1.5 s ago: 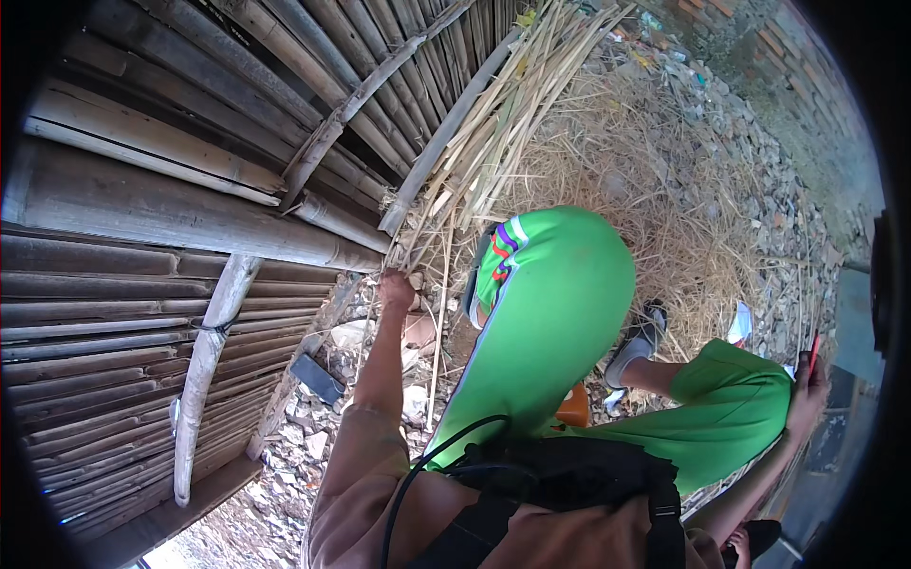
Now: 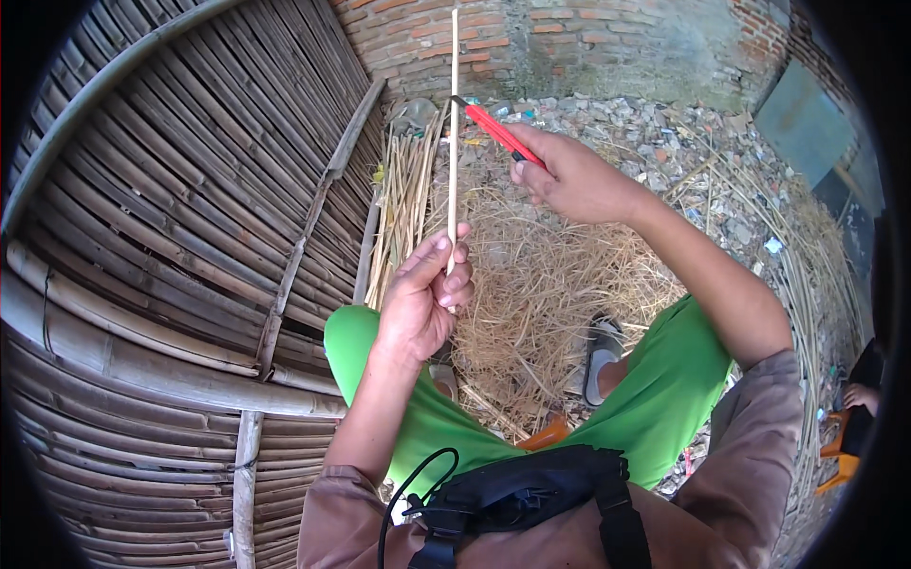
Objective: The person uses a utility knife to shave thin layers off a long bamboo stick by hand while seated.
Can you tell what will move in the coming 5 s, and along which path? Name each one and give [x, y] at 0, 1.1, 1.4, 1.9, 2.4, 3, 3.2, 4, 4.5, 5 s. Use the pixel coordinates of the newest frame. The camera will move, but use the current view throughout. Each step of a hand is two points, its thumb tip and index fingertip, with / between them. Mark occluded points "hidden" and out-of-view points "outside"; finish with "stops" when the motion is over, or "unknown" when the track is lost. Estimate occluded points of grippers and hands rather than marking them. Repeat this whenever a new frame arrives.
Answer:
thin bamboo stick: [454, 142] [481, 195] [487, 193] [490, 196] [492, 203] [499, 202] [508, 203] [513, 211] [498, 204] [501, 206]
red utility knife: [497, 131] [506, 251] [503, 263] [513, 232] [512, 248] [513, 248] [532, 201] [547, 181] [507, 278] [520, 239]
left hand: [442, 243]/[464, 232] [468, 285]/[475, 272] [469, 289]/[482, 276] [470, 292]/[484, 281] [472, 296]/[483, 285] [474, 301]/[485, 289] [475, 307]/[486, 293] [470, 317]/[484, 306] [469, 308]/[484, 298] [472, 308]/[486, 298]
right hand: [519, 166]/[502, 142] [514, 253]/[528, 243] [514, 258]/[531, 249] [518, 251]/[536, 244] [522, 252]/[540, 248] [528, 249]/[545, 244] [536, 218]/[554, 217] [551, 193]/[567, 195] [521, 276]/[542, 268] [527, 252]/[549, 248]

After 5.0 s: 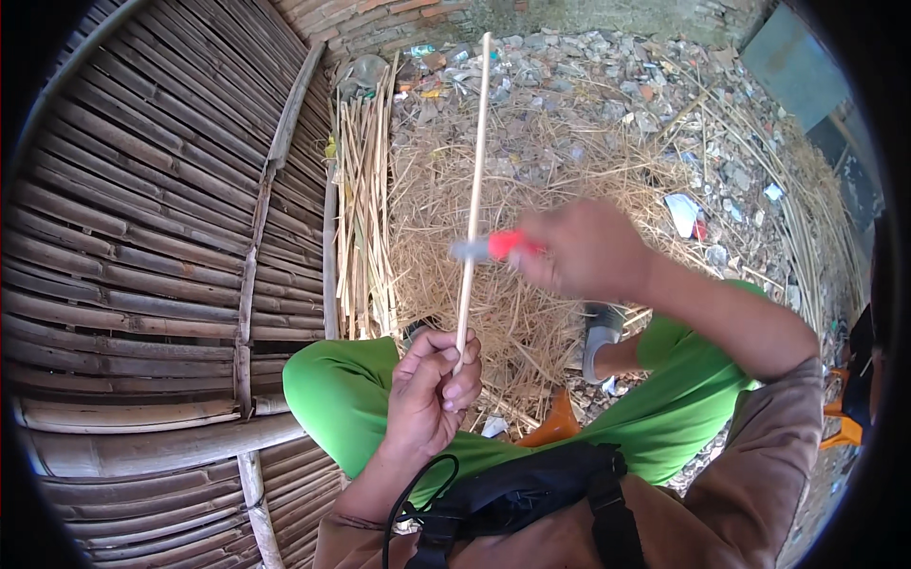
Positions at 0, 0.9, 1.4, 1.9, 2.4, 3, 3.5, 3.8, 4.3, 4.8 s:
thin bamboo stick: [475, 202] [473, 192] [480, 197] [501, 183] [463, 185] [489, 183] [502, 181] [451, 222] [545, 178] [513, 307]
red utility knife: [505, 245] [514, 226] [519, 200] [543, 152] [509, 245] [506, 226] [590, 88] [570, 151] [550, 265] [541, 329]
left hand: [451, 351]/[468, 333] [459, 351]/[462, 335] [449, 361]/[456, 347] [465, 359]/[469, 346] [461, 346]/[459, 327] [454, 361]/[455, 346] [455, 352]/[461, 338] [399, 327]/[426, 290] [502, 360]/[501, 343] [495, 395]/[500, 388]
right hand: [517, 266]/[545, 251] [522, 256]/[545, 240] [528, 196]/[547, 190] [543, 185]/[566, 180] [518, 262]/[542, 245] [523, 221]/[544, 203] [592, 90]/[587, 82] [557, 182]/[545, 157] [521, 285]/[514, 279] [546, 337]/[552, 320]

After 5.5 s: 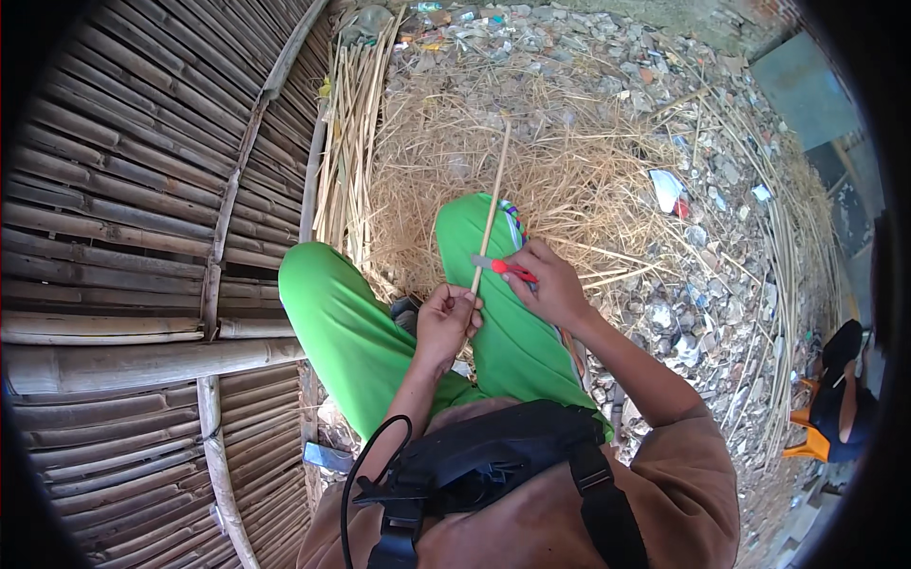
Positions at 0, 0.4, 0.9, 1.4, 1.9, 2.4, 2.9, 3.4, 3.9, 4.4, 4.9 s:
thin bamboo stick: [492, 209] [490, 213] [477, 251] [448, 318] [491, 226] [497, 222] [500, 205] [479, 260] [442, 326] [493, 230] [502, 215]
red utility knife: [505, 269] [495, 270] [493, 268] [518, 237] [517, 243] [513, 256] [505, 258] [512, 255] stops
left hand: [470, 293]/[473, 297] [464, 299]/[467, 306] [436, 348]/[440, 349] [389, 427]/[391, 423] [452, 320]/[456, 321] [455, 305]/[460, 308] [461, 290]/[466, 292] [428, 352]/[434, 354] [383, 431]/[386, 426] [453, 320]/[457, 325] [459, 301]/[463, 306]
right hand: [509, 277]/[512, 265] [501, 278]/[502, 268] [498, 277]/[499, 267] [524, 247]/[525, 239] [519, 253]/[522, 246] [514, 266]/[517, 258] [508, 272]/[511, 263] [513, 267]/[515, 258] stops

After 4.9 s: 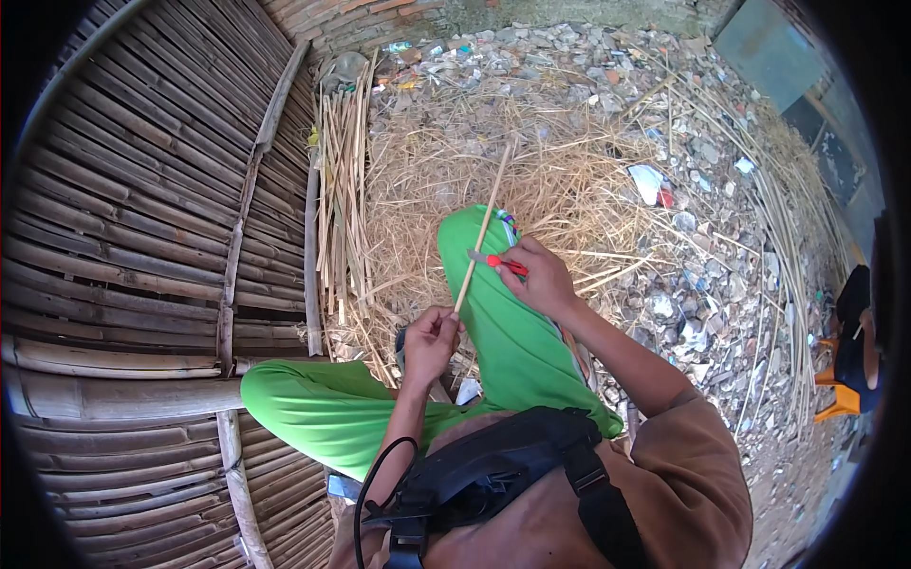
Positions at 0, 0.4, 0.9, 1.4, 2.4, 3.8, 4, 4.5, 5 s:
thin bamboo stick: [483, 230] [466, 277] [443, 331] [362, 305] [423, 264] stops
red utility knife: [501, 263] [498, 263] [503, 257] [484, 224] [512, 252] stops
left hand: [454, 316]/[459, 319] [431, 378]/[435, 376] [402, 436]/[405, 433] [372, 407]/[374, 405] [454, 342]/[458, 339] stops
right hand: [502, 271]/[505, 265] [502, 272]/[504, 264] [506, 267]/[509, 259] [490, 225]/[499, 206] [506, 252]/[509, 254] [511, 254]/[514, 259] stops

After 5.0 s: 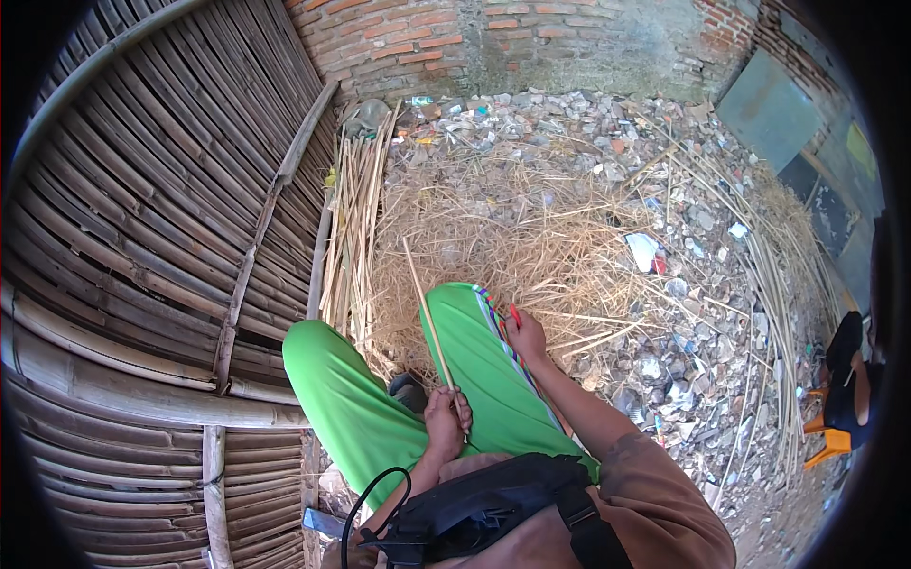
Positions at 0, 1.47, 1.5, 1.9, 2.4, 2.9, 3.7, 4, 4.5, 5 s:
thin bamboo stick: [427, 313] [431, 312] [430, 312] [429, 312] [430, 315] [428, 313] [427, 313] [456, 290] [477, 295] [479, 276]
red utility knife: [514, 314] [520, 315] [520, 315] [518, 315] [519, 318] [519, 318] [516, 318] [519, 316] [508, 301] [490, 323]
left hand: [450, 390]/[455, 389] [453, 392]/[458, 390] [453, 391]/[459, 389] [454, 391]/[459, 388] [452, 391]/[459, 388] [451, 391]/[459, 389] [451, 391]/[458, 389] [457, 386]/[465, 383] [456, 378]/[461, 379] [463, 347]/[464, 344]
right hand: [509, 315]/[513, 318] [513, 319]/[515, 324] [514, 318]/[516, 323] [514, 317]/[516, 322] [512, 317]/[516, 324] [512, 317]/[515, 322] [511, 315]/[514, 321] [513, 314]/[516, 321] [509, 306]/[518, 304] [490, 329]/[497, 322]

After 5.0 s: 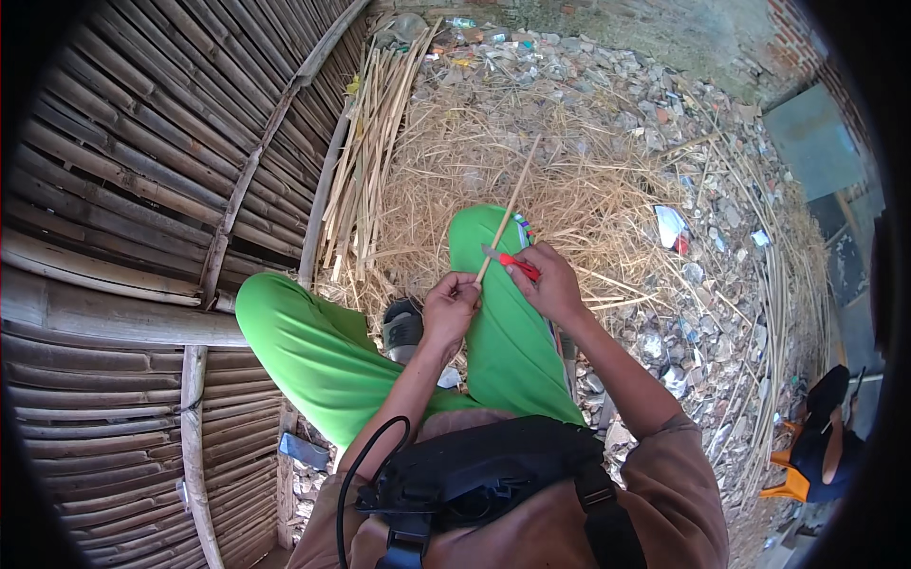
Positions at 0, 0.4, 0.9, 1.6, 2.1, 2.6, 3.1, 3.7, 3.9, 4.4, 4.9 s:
thin bamboo stick: [508, 211] [505, 221] [476, 276] [468, 285] [515, 216] [475, 270] [424, 321] [526, 206] [522, 210] [488, 255] [434, 322]
red utility knife: [512, 263] [510, 262] [519, 260] [521, 258] [516, 260] [518, 259] [525, 257] [519, 259] [515, 261] [521, 258] [530, 254]
left hand: [478, 285]/[479, 281] [465, 296]/[467, 293] [412, 369]/[416, 362] [404, 380]/[407, 374] [465, 287]/[468, 286] [406, 358]/[410, 354] [347, 414]/[352, 407] [475, 270]/[480, 269] [471, 275]/[476, 274] [417, 339]/[422, 336] [357, 413]/[362, 407]

